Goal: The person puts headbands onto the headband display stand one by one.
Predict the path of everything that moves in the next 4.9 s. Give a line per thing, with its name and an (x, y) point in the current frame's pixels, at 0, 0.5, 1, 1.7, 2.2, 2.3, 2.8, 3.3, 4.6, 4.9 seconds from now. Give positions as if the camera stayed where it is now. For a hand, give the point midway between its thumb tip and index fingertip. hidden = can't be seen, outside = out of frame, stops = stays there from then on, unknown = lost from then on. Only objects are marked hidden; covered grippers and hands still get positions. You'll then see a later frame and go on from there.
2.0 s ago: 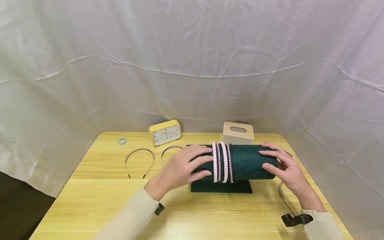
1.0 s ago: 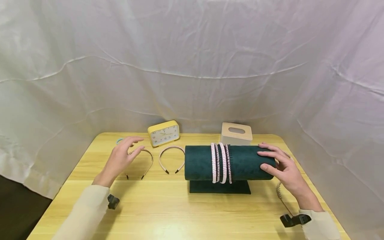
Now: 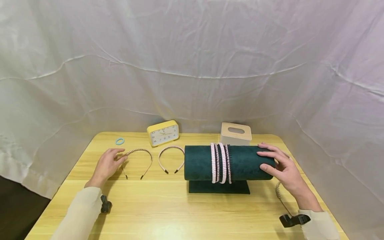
thin pink and black headband: (137, 149) (138, 149) (137, 152) (136, 151) (135, 151) (135, 151) (134, 149) (134, 148) (130, 145) (129, 143)

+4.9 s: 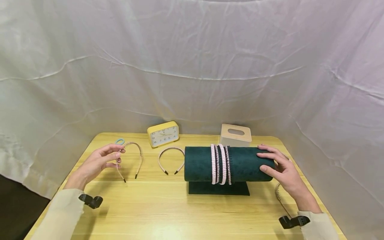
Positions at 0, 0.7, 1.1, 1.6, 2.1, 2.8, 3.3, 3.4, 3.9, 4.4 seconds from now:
thin pink and black headband: (131, 143) (130, 139) (131, 139) (132, 137) (138, 135) (157, 142) (172, 149) (176, 151) (185, 157) (188, 160)
left hand: (124, 152) (127, 151) (127, 149) (133, 151) (140, 150) (159, 159) (175, 163) (179, 164) (189, 168) (191, 162)

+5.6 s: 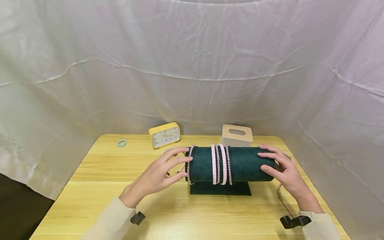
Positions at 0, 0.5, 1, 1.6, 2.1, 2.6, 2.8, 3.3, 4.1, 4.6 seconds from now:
thin pink and black headband: (189, 163) (191, 164) (194, 164) (201, 164) (207, 165) (208, 165) (210, 165) (217, 165) stops
wide pink woven headband: (214, 163) (214, 163) (214, 163) (214, 163) (214, 163) (214, 163) (216, 164) (223, 164) (227, 164) (226, 164)
thin pink and black headband: (218, 163) (218, 163) (218, 163) (218, 163) (218, 163) (218, 163) (218, 163) (226, 164) (229, 164) (229, 164)
wide pink woven headband: (224, 163) (224, 163) (224, 163) (224, 163) (224, 163) (224, 163) (224, 163) (231, 163) (235, 164) (235, 164)
thin pink and black headband: (229, 163) (229, 163) (229, 163) (229, 163) (229, 163) (229, 163) (229, 163) (235, 164) (238, 164) (238, 164)
left hand: (190, 166) (193, 168) (197, 169) (204, 169) (211, 169) (212, 169) (213, 169) (221, 168) stops

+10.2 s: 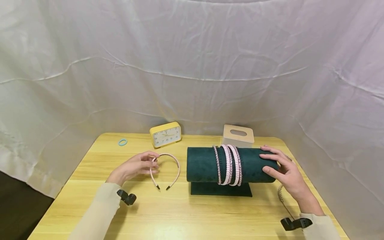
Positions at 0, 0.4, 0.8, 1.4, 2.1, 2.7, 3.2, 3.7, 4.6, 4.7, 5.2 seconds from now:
wide pink headband with black tips: (165, 154) (164, 155) (164, 153) (166, 150) (177, 151) (186, 157) (187, 160) (187, 161) (189, 164) (189, 164) (193, 165)
left hand: (159, 161) (159, 161) (160, 160) (164, 158) (180, 162) (189, 166) (191, 163) (193, 162) (194, 165) (194, 165) (198, 167)

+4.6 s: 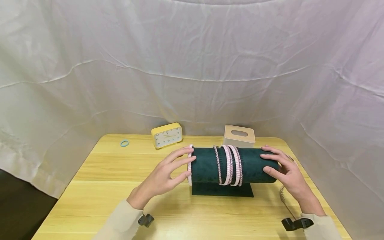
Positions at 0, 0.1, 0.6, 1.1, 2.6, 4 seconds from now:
wide pink headband with black tips: (190, 164) (190, 164) (194, 165) (200, 165) (213, 166) (213, 169)
left hand: (194, 165) (194, 166) (198, 167) (205, 168) (217, 168) (231, 162)

